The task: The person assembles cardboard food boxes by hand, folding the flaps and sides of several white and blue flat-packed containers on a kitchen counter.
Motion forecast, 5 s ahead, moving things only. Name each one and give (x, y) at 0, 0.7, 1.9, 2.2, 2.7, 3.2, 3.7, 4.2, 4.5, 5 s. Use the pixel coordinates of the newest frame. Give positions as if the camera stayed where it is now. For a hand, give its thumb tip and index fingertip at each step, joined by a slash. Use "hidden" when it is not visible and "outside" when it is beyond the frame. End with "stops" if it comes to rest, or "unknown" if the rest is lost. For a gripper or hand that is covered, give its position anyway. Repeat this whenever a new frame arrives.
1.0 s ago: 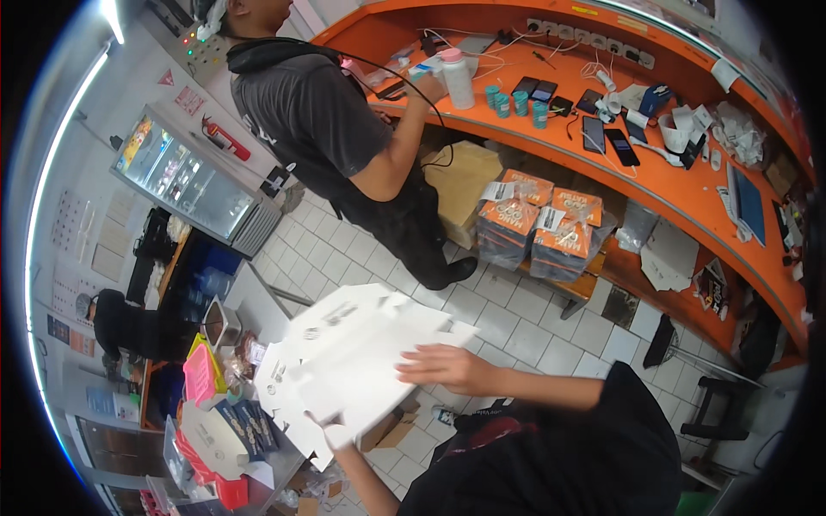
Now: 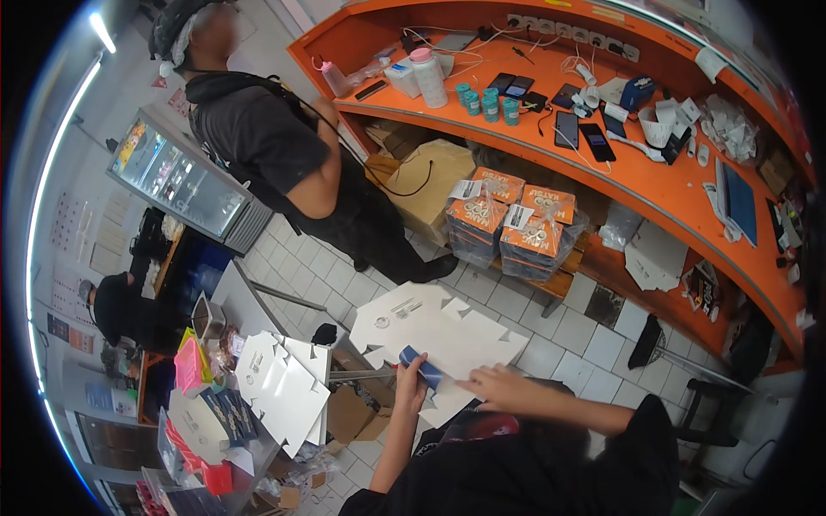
white and blue cardboard food box: (436, 343) (388, 321) (459, 329) (450, 331) (433, 327) (381, 350) (420, 321) (418, 355) (396, 360) (385, 381)
left hand: (425, 354)/(419, 350) (418, 346)/(405, 350) (460, 375)/(447, 332) (440, 373)/(412, 336) (435, 378)/(389, 346) (377, 374)/(339, 358) (376, 379)/(359, 359) (368, 389)/(351, 369) (378, 388)/(347, 376) (363, 381)/(371, 369)
right hand: (483, 404)/(464, 389) (464, 361)/(469, 359) (497, 292)/(487, 292) (455, 347)/(468, 357) (432, 355)/(438, 356) (427, 331)/(422, 327) (503, 294)/(463, 306) (463, 333)/(442, 318) (403, 351)/(414, 316) (434, 415)/(386, 371)

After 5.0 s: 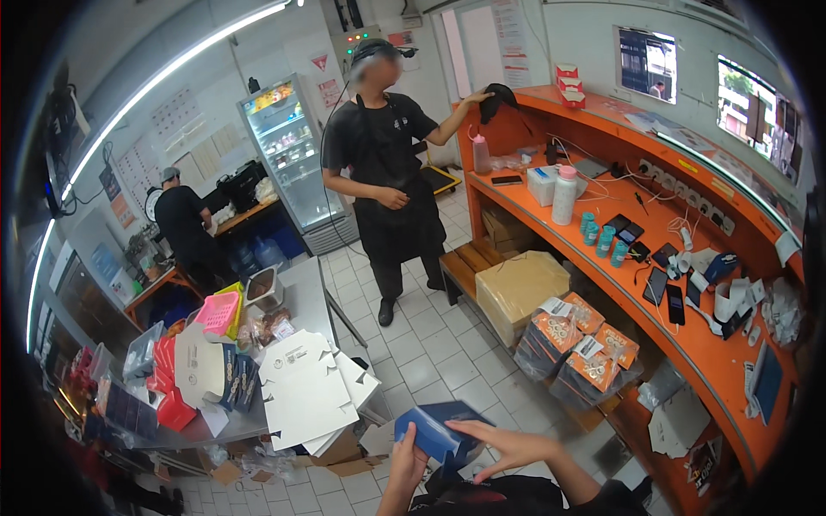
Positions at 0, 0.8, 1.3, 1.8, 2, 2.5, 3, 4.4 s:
white and blue cardboard food box: (436, 433) (412, 434) (434, 430) (429, 419) (417, 439) (352, 450) (274, 451) (217, 375)
left hand: (412, 425)/(422, 419) (394, 417)/(412, 412) (416, 425)/(427, 421) (411, 436)/(413, 432) (407, 452)/(403, 449) (345, 453)/(351, 449) (271, 443)/(264, 442) outside
right hand: (470, 477)/(449, 425) (443, 470)/(436, 446) (457, 451)/(464, 426) (444, 448)/(442, 428) (440, 456)/(434, 432) (369, 461)/(362, 435) (288, 464)/(276, 436) (279, 481)/(281, 473)

